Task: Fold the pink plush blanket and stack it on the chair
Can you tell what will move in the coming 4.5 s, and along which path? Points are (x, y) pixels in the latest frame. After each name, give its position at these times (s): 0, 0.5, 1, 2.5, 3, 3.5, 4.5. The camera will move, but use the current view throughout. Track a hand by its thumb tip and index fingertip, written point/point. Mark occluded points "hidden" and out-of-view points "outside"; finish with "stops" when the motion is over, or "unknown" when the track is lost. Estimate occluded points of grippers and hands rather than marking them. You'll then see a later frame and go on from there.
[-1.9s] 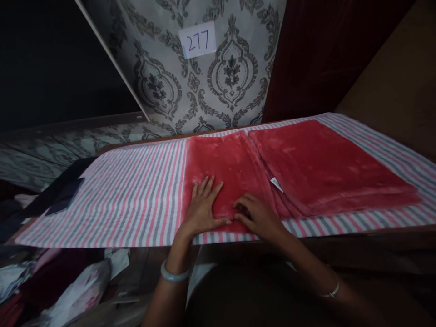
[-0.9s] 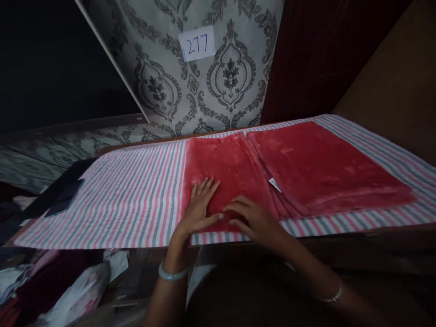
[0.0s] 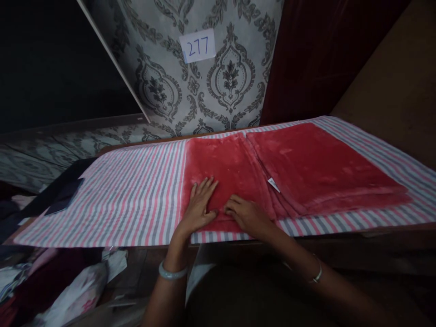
left hand: (216, 210)/(219, 182) (213, 208)/(217, 181) (216, 198)/(221, 177) (297, 185)/(300, 181) (311, 183)/(305, 185) (312, 197)/(315, 192) (296, 204)/(299, 198)
right hand: (227, 209)/(225, 215) (238, 201)/(233, 204) (306, 183)/(294, 180) (371, 183)/(358, 177) (371, 182)/(357, 177) (373, 182)/(357, 177) (372, 180)/(369, 168)

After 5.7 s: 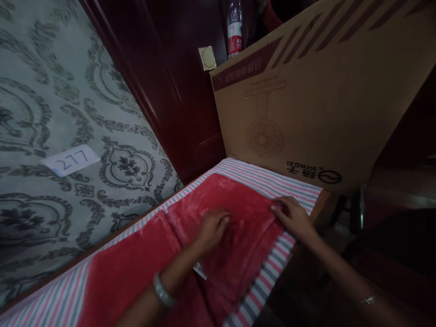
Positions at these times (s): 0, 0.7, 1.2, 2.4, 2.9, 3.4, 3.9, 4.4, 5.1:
pink plush blanket: (192, 245) (211, 232) (217, 230) outside (152, 315) (153, 312) (149, 305) outside (160, 305)
left hand: (226, 217)/(234, 217) (220, 175)/(214, 179) (220, 169)/(217, 173) unknown
right hand: (271, 206)/(271, 204) (269, 211)/(270, 201) (277, 208)/(275, 197) outside/(104, 299) outside outside outside outside outside

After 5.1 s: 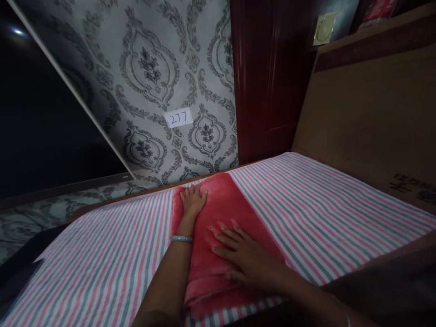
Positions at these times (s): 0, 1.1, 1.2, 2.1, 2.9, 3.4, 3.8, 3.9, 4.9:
right hand: (224, 274)/(211, 247) (280, 208)/(279, 225) (280, 210)/(276, 216) (253, 192)/(252, 198) (257, 194)/(258, 200) (259, 210)/(257, 208) (263, 223)/(263, 225) (265, 221)/(266, 225) (306, 244)/(305, 257)

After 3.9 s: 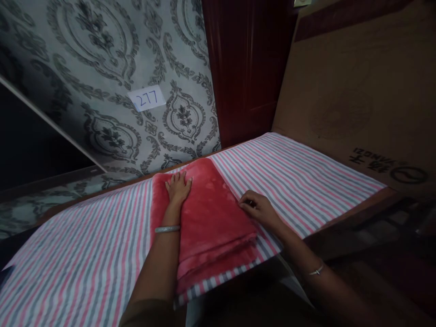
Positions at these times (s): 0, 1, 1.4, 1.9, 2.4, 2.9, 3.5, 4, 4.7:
right hand: (239, 203)/(241, 206) (272, 220)/(272, 231) (237, 226)/(236, 227) (212, 213)/(209, 216) (211, 265)/(206, 266) (196, 243)/(199, 252) (207, 280)/(190, 254) (225, 185)/(222, 174) (224, 180)/(225, 198)

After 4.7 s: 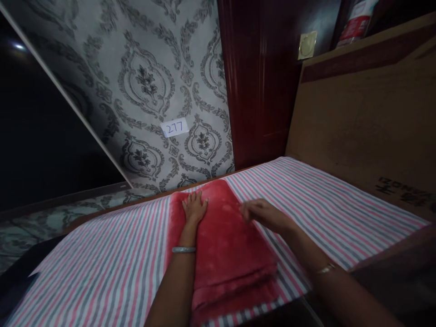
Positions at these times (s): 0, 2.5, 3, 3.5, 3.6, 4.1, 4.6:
pink plush blanket: (218, 242) (234, 230) (233, 229) (230, 222) (230, 220) (228, 228) (228, 228)
left hand: (205, 199)/(200, 192) (217, 264)/(213, 254) (166, 237)/(172, 237) (182, 228)/(179, 219) (182, 235)/(180, 227) (209, 224)/(200, 207) (208, 230)/(202, 215)

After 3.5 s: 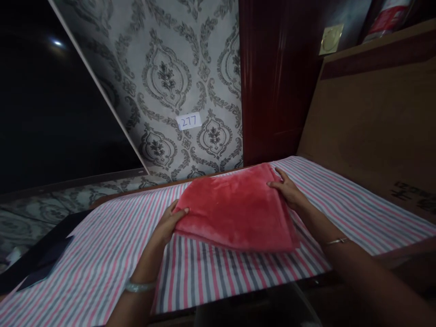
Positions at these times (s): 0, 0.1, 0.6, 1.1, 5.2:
left hand: (192, 209)/(190, 203) (192, 215)/(190, 210) (215, 210)/(209, 195) (214, 215)/(209, 203) unknown
right hand: (266, 183)/(275, 169) (266, 184)/(272, 170) (237, 195)/(237, 182) unknown

